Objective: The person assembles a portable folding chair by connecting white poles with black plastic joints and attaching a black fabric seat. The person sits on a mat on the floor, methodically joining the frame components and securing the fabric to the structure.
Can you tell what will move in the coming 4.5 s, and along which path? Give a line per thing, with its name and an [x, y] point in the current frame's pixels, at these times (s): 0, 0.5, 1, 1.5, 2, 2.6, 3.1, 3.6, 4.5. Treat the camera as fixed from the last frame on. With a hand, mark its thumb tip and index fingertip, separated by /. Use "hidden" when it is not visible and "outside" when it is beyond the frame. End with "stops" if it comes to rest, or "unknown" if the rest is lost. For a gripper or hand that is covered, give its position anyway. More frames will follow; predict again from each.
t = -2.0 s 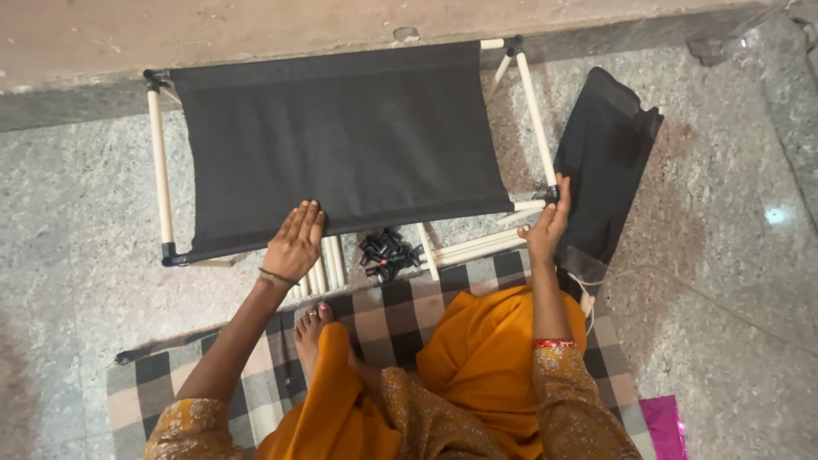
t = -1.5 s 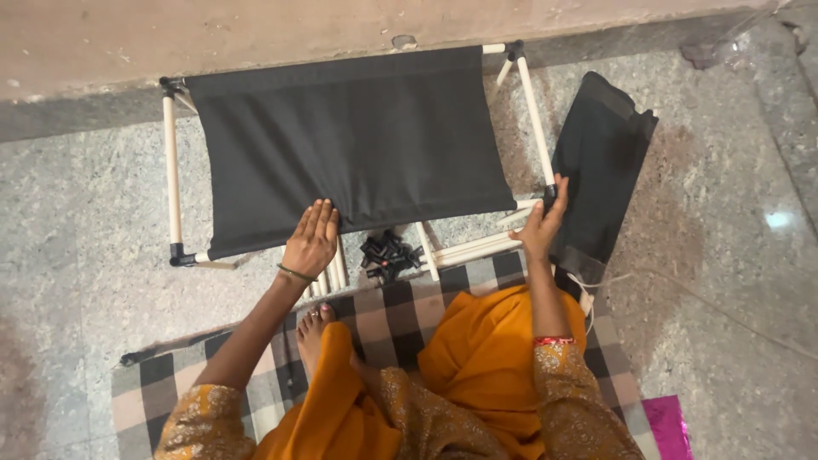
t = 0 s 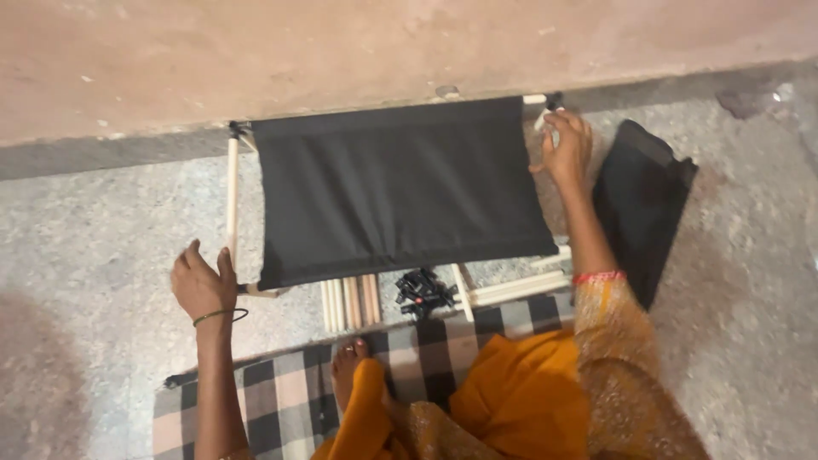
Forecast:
pole frame with black fabric panel: [399, 192] [399, 186] [396, 199] [399, 209] [398, 214] [395, 208] [393, 199] stops
left hand: [223, 252]/[197, 242] [242, 257]/[239, 261] [286, 128]/[272, 106] [298, 131]/[283, 129] [305, 133]/[296, 134] [328, 134]/[312, 130] [222, 119]/[207, 124] [203, 128]/[209, 125] [217, 119]/[222, 127]
right hand: [546, 134]/[549, 119] [505, 99]/[521, 94] [543, 97]/[546, 90] [547, 103]/[560, 98] [516, 109]/[563, 127] [541, 88]/[547, 109] [598, 86]/[579, 81] [593, 87]/[567, 84] [502, 131]/[500, 103]

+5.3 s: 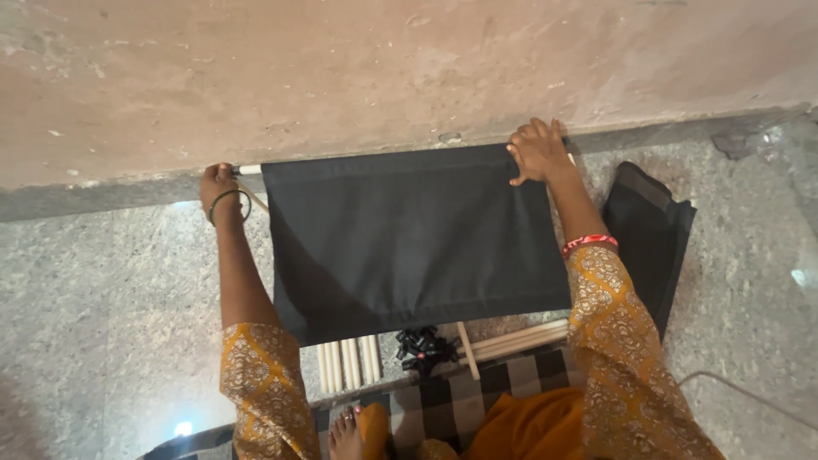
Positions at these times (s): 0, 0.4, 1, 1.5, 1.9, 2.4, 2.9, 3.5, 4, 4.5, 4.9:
pole frame with black fabric panel: [412, 240] [398, 236] [407, 214] [402, 213] [406, 207] [404, 205] [412, 205] [415, 198] [419, 209] [419, 215] [418, 218]
left hand: [223, 164]/[227, 168] [224, 190]/[189, 185] [198, 301]/[224, 288] [199, 284]/[227, 273] [262, 301]/[230, 283] [264, 296]/[230, 280] [265, 289]/[246, 279] [247, 288]/[231, 271] [267, 153]/[244, 145] [277, 142]/[251, 149] [276, 145]/[256, 151]
right hand: [505, 165]/[513, 139] [586, 178]/[593, 161] [658, 252]/[615, 231] [634, 246]/[592, 220] [576, 263]/[601, 257] [570, 260]/[598, 250] [571, 256]/[602, 247] [577, 250]/[603, 246] [582, 260]/[613, 261] [579, 270]/[603, 263] [580, 271]/[604, 264]

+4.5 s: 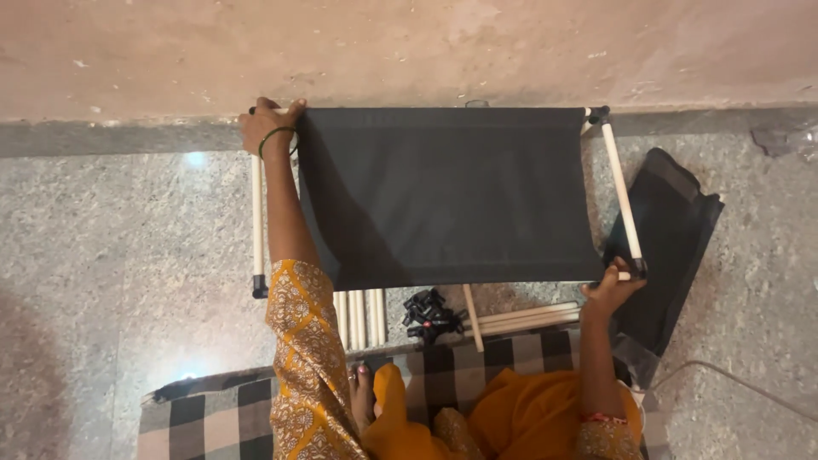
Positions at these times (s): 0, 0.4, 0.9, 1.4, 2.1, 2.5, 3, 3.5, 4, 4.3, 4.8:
short white pole: [473, 317] [473, 317] [473, 317] [473, 317] [473, 317] [473, 317] [473, 317] [473, 317] [481, 301] [481, 299] [695, 280]
left hand: [302, 104]/[273, 110] [300, 108]/[278, 113] [282, 118]/[246, 113] [298, 267]/[251, 241] [329, 275]/[330, 280] [328, 279]/[328, 276] [332, 280]/[328, 274] [335, 305]/[336, 299] [274, 282]/[253, 268] [277, 280]/[270, 266] [267, 285]/[284, 276]
right hand: [611, 268]/[637, 262] [612, 269]/[639, 263] [617, 267]/[640, 263] [615, 256]/[643, 253] [594, 270]/[589, 257] [594, 286]/[586, 261] [594, 272]/[582, 254] [501, 305]/[501, 296] [475, 318]/[484, 290] [484, 322]/[495, 322] [650, 297]/[652, 280]

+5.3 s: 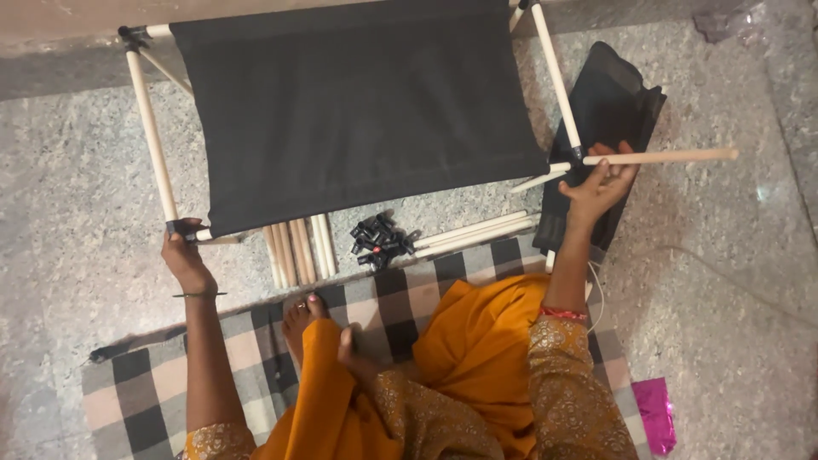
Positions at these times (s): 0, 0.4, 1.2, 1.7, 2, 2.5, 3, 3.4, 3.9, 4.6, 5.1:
short white pole: [660, 157] [651, 136] [651, 138] [645, 144] [642, 142] [631, 144] stops
short white pole: [327, 243] [327, 243] [327, 243] [327, 243] [327, 243] [327, 243] [327, 243] [327, 243] [334, 251] outside outside
left hand: [174, 234]/[193, 220] [172, 236]/[190, 225] [168, 238]/[185, 225] [165, 234]/[186, 223] [166, 237]/[186, 224] [178, 226]/[201, 215] [173, 229]/[199, 216] [173, 229]/[200, 218] [174, 229]/[202, 216] [185, 246]/[207, 233] [181, 241]/[205, 228]
right hand: [607, 157]/[628, 143] [596, 156]/[609, 139] [596, 151]/[597, 145] [655, 118]/[633, 144] [645, 118]/[637, 145] [457, 214]/[470, 195] [392, 237]/[389, 230] [317, 245]/[325, 223] [335, 274]/[339, 272] outside outside

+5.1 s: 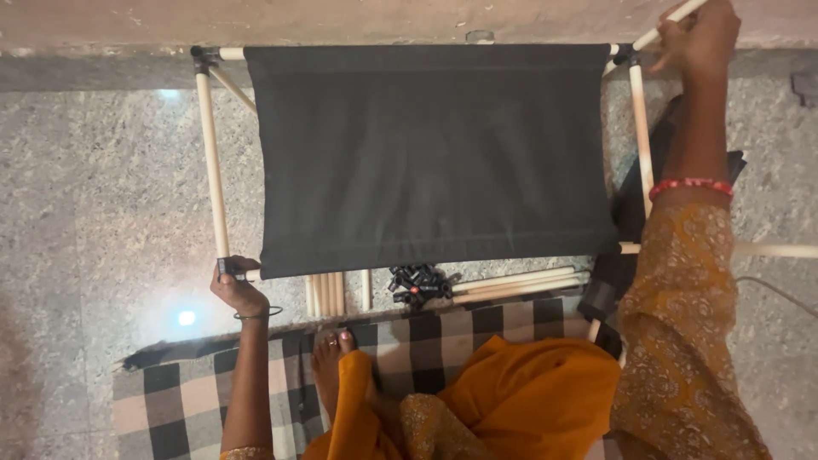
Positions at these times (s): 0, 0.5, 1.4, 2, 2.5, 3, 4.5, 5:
short white pole: [675, 15] [670, 25] [654, 63] stops
short white pole: [366, 289] [366, 289] [354, 283] [364, 330] [134, 382] [134, 320] [144, 305] [124, 323]
left hand: [220, 280]/[244, 260] [215, 284]/[240, 265] [221, 270]/[245, 258] [383, 328]/[384, 313] [193, 317]/[178, 320] [193, 284]/[184, 285] [210, 272]/[199, 268] [327, 306]/[325, 307]
right hand: [669, 32]/[673, 23] [659, 34]/[678, 32] [345, 300]/[364, 303] [396, 335]/[401, 326] [462, 290]/[470, 274] [481, 281]/[491, 262] stops

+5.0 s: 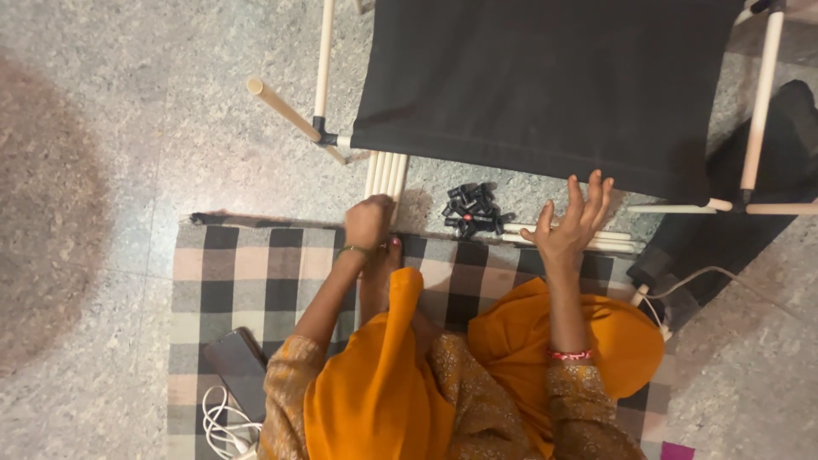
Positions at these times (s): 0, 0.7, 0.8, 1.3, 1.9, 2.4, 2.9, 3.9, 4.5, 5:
short white pole: [399, 187] [418, 207] [386, 213] outside outside hidden hidden hidden hidden hidden
black plastic joint: hidden hidden hidden hidden hidden hidden hidden hidden [502, 223] [547, 230]
left hand: [390, 208]/[387, 209] [394, 219]/[392, 207] [370, 221]/[366, 210] [376, 14]/[368, 0] outside outside outside outside [482, 159]/[469, 111] [494, 183]/[470, 115]
right hand: [552, 202]/[573, 178] [552, 204]/[573, 179] [553, 204]/[572, 180] [554, 204]/[571, 183] [554, 211]/[570, 195] [515, 214]/[549, 208] [516, 214]/[547, 206] [549, 206]/[563, 190] [501, 231]/[504, 214] [559, 230]/[559, 230]

